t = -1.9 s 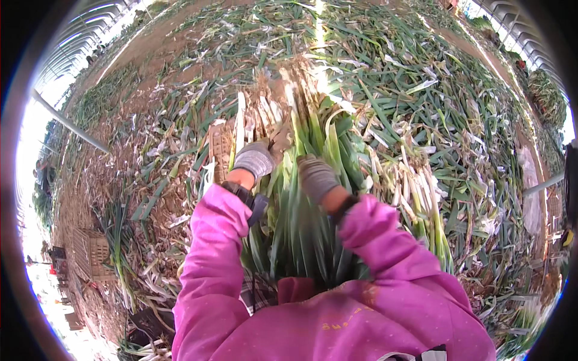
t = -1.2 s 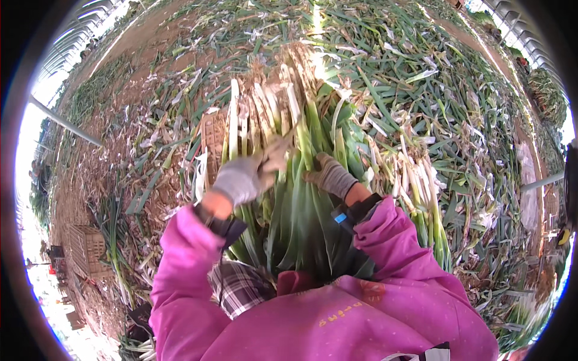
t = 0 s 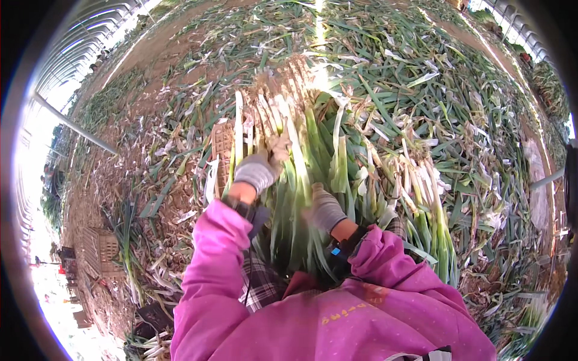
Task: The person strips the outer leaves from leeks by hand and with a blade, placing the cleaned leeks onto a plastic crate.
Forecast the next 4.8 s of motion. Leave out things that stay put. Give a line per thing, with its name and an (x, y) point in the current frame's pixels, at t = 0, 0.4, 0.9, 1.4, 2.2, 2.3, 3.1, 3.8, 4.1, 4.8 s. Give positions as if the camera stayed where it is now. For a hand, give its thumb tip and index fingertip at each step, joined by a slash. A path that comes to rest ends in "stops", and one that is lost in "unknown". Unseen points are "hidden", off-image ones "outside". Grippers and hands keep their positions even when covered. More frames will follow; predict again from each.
small peeling blade: (284, 133) (279, 115) (280, 169) (323, 161) (313, 121) (310, 118) (298, 125) (294, 103) (305, 124) (295, 148)
leek with green leaves: (301, 170) (300, 172) (391, 138) (450, 216) hidden hidden hidden hidden hidden hidden
leek with green leaves: hidden hidden hidden hidden (318, 139) (315, 138) (312, 155) (309, 155) (343, 148) (436, 202)
left hand: (263, 150)/(261, 146) (274, 135)/(265, 129) (271, 216)/(259, 194) (316, 190)/(302, 179) (307, 143)/(293, 135) (305, 139)/(291, 132) (290, 149)/(279, 141) (296, 117)/(282, 110) (286, 153)/(275, 146) (294, 177)/(286, 166)
right hand: (301, 208)/(313, 185) (306, 212)/(316, 190) (392, 157)/(388, 134) (459, 226)/(465, 222) (317, 140)/(317, 132) (316, 141)/(318, 134) (317, 179)/(322, 173) (314, 191)/(323, 175) (335, 170)/(335, 156) (452, 217)/(454, 209)

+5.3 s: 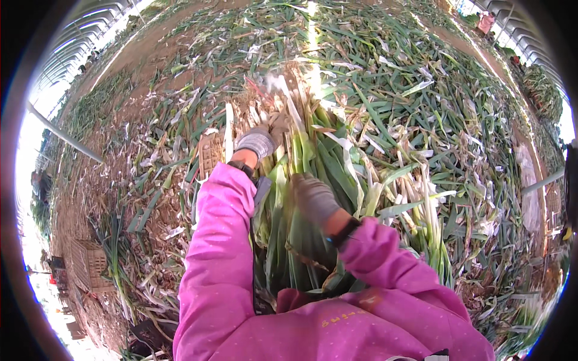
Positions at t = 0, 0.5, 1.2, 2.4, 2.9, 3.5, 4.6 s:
small peeling blade: (283, 116) (285, 142) (283, 113) (284, 198) (274, 137) (275, 151) (301, 188)
leek with green leaves: (305, 149) (296, 165) (297, 179) (427, 218) hidden hidden hidden
leek with green leaves: hidden hidden hidden (294, 192) (294, 192) (291, 189) (469, 171)
left hand: (275, 133)/(262, 129) (277, 164)/(270, 149) (277, 129)/(263, 122) (262, 249)/(248, 232) (271, 152)/(256, 151) (265, 176)/(252, 169) (278, 233)/(270, 215)
right hand: (296, 188)/(296, 178) (295, 184)/(305, 176) (298, 210)/(308, 202) (428, 237)/(429, 229) (304, 201)/(304, 192) (290, 212)/(306, 190) (457, 176)/(459, 166)

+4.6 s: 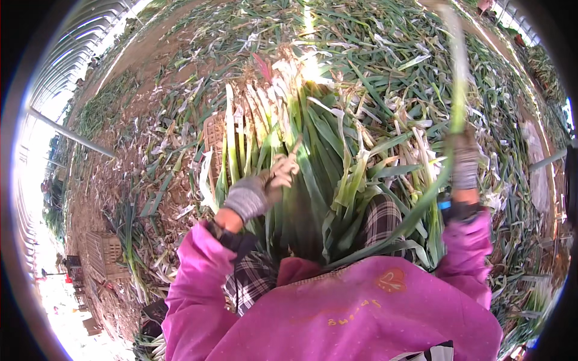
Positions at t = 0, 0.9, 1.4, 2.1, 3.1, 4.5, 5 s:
small peeling blade: (295, 149) (288, 104) (291, 75) (307, 160) (296, 153) (289, 107) (284, 129)
leek with green leaves: (456, 126) (431, 187) (431, 187) (431, 187) hidden hidden hidden
leek with green leaves: hidden hidden (308, 129) (320, 149) (432, 181) hidden hidden
loose leek leaf: hidden hidden hidden hidden (291, 122) (348, 72) hidden
pair of slender leeks: hidden hidden hidden hidden hidden (303, 127) (294, 138)
left hand: (275, 189)/(268, 175) (286, 120)/(274, 117) (294, 86)/(284, 83) (284, 200)/(279, 176) (280, 195)/(271, 177) (283, 131)/(277, 118) (272, 82)/(259, 87)
right hand: (447, 135)/(449, 126) (365, 138)/(367, 133) (314, 149)/(316, 139) (317, 177)/(326, 160) (441, 196)/(444, 190) (347, 100)/(347, 90) (296, 164)/(297, 155)

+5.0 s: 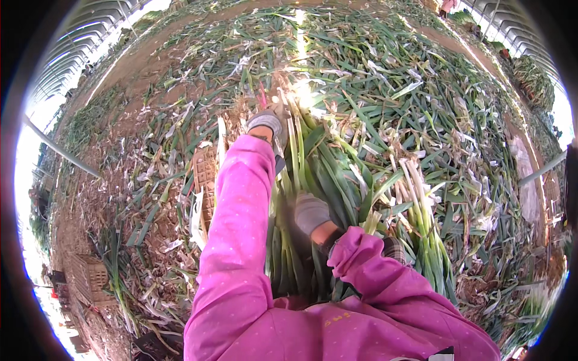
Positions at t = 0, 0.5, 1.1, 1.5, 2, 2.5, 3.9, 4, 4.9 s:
small peeling blade: (293, 169) (287, 199) (285, 227) (275, 180) (283, 204) (293, 233) (273, 212) (246, 212) (274, 232)
pair of slender leeks: (302, 176) (332, 167) (306, 206) (297, 202) (300, 205) (310, 221) (424, 219) (427, 236) (427, 236)
left hand: (279, 112)/(264, 115) (264, 247)/(257, 226) (264, 267)/(253, 248) (267, 214)/(254, 204) (268, 141)/(258, 140) (270, 279)/(259, 254) (258, 253)/(243, 241) (249, 252)/(235, 237) (262, 276)/(248, 257)
right hand: (301, 203)/(302, 194) (330, 173)/(328, 171) (296, 210)/(300, 204) (285, 221)/(307, 199) (289, 231)/(302, 216) (299, 231)/(304, 214) (407, 208)/(412, 196) (330, 208)/(326, 201) (274, 216)/(287, 203)

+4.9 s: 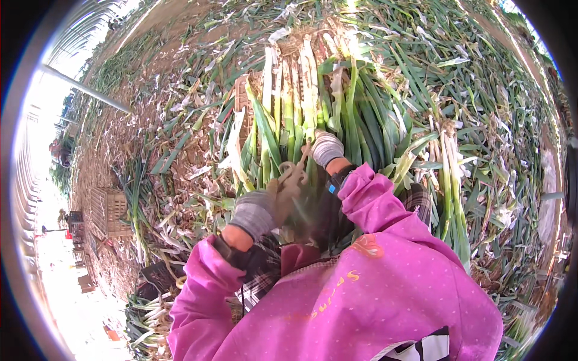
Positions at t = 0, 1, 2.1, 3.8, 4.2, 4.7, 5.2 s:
small peeling blade: (304, 156) (255, 81) (310, 153) (300, 154) (297, 160) (294, 144) (296, 155)
small bunch of leeks: (310, 126) (285, 129) (343, 134) (339, 124) (402, 147) (322, 146) (320, 151)
left hand: (285, 201)/(273, 180) (258, 84)/(255, 80) (287, 189)/(276, 172) (273, 192)/(266, 171) (273, 191)/(267, 174) (273, 183)/(261, 165) (268, 191)/(257, 173)
right hand: (304, 146)/(318, 136) (282, 155)/(295, 144) (332, 141)/(332, 133) (334, 140)/(331, 136) (409, 100)/(395, 104) (310, 148)/(310, 147) (308, 161)/(307, 161)

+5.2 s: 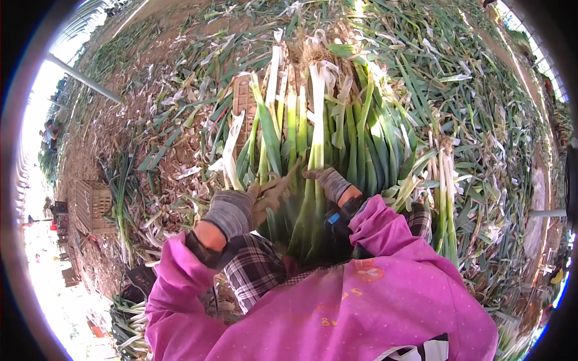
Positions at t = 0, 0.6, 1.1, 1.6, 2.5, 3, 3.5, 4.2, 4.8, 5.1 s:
small peeling blade: (294, 170) (298, 154) (298, 168) (296, 166) (303, 123) (299, 115) (300, 71) hidden hidden hidden
small bunch of leeks: (316, 164) (319, 164) (320, 165) (321, 167) (330, 164) (325, 164) (326, 164) (335, 168) hidden hidden
left hand: (263, 207)/(251, 187) (268, 198)/(258, 170) (265, 210)/(259, 186) (268, 211)/(257, 181) (281, 161)/(268, 143) (281, 155)/(267, 139) (298, 82)/(288, 76) (262, 243)/(268, 212) (246, 274)/(212, 256) (246, 278)/(227, 257)
right hand: (303, 175)/(302, 174) (309, 172)/(306, 169) (310, 172)/(305, 168) (311, 171)/(307, 168) (320, 173)/(314, 170) (317, 172)/(311, 170) (316, 176)/(310, 173) (332, 189)/(317, 181) unknown

